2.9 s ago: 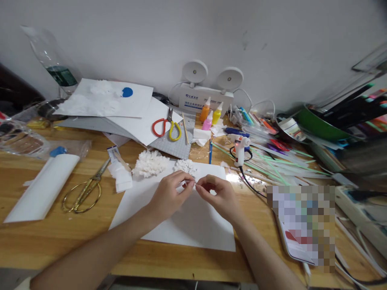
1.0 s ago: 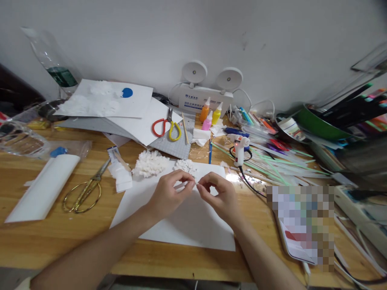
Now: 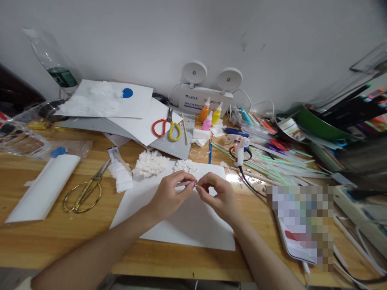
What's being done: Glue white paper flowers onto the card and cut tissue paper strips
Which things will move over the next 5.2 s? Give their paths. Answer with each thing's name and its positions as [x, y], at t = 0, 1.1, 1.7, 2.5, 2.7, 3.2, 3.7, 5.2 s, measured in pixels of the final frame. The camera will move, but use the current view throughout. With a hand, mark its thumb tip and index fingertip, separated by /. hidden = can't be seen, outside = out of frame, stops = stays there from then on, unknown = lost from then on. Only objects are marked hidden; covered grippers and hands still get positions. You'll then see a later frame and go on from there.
right hand: [199, 188]/[199, 190] [203, 182]/[197, 181] [198, 186]/[196, 187] [200, 182]/[199, 183] [200, 182]/[196, 181] [197, 183]/[197, 185] stops

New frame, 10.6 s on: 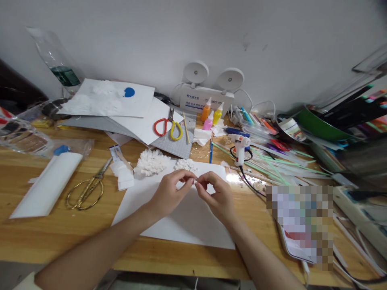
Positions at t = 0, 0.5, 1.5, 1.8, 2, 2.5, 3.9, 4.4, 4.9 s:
right hand: [198, 184]/[197, 185] [200, 182]/[196, 180] [200, 181]/[197, 180] [200, 180]/[199, 181] [201, 182]/[196, 177] [199, 184]/[194, 181] [202, 182]/[202, 185] [202, 182]/[199, 179] [200, 183]/[196, 180]

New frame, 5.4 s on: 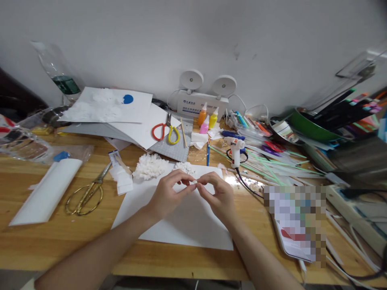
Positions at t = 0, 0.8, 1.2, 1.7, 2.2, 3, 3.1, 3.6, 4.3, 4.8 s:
white hot glue gun: [236, 149] [236, 149] [238, 146] [263, 145] [228, 174] [223, 181] [223, 181] [224, 180] [224, 181] [225, 177]
small white paper flower: [195, 182] [179, 168] [174, 163] [178, 166] [182, 170] [184, 173] stops
left hand: [195, 185]/[196, 181] [179, 170]/[178, 170] [174, 165]/[173, 165] [177, 169]/[176, 168] [181, 172]/[180, 172] [183, 176]/[182, 175] stops
right hand: [199, 184]/[198, 186] [234, 158]/[236, 156] [229, 150]/[233, 151] [239, 154]/[239, 150] [216, 186]/[215, 193] [214, 195]/[215, 196] [214, 194]/[215, 196] [215, 193]/[216, 195] [214, 193]/[215, 195] [215, 190]/[217, 192]

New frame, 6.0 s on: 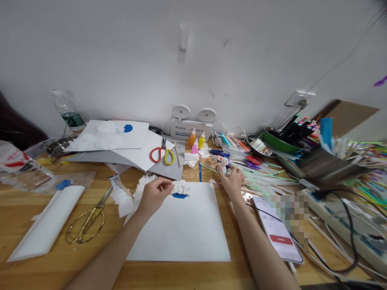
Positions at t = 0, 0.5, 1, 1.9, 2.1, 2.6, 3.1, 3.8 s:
small white paper flower: [174, 184] [173, 193] [175, 193] [177, 190] [177, 190] [176, 190] [176, 189] [176, 192]
left hand: [173, 185]/[173, 186] [170, 195]/[171, 197] [171, 195]/[171, 197] [175, 194]/[173, 197] [175, 193]/[173, 196] [174, 191]/[172, 193] [176, 191]/[172, 193] [175, 201]/[173, 206]
right hand: [220, 169]/[230, 167] [233, 171]/[240, 168] [235, 171]/[240, 169] [233, 172]/[237, 166] [233, 172]/[236, 165] [233, 172]/[235, 165] [233, 172]/[234, 165] [253, 206]/[250, 204]

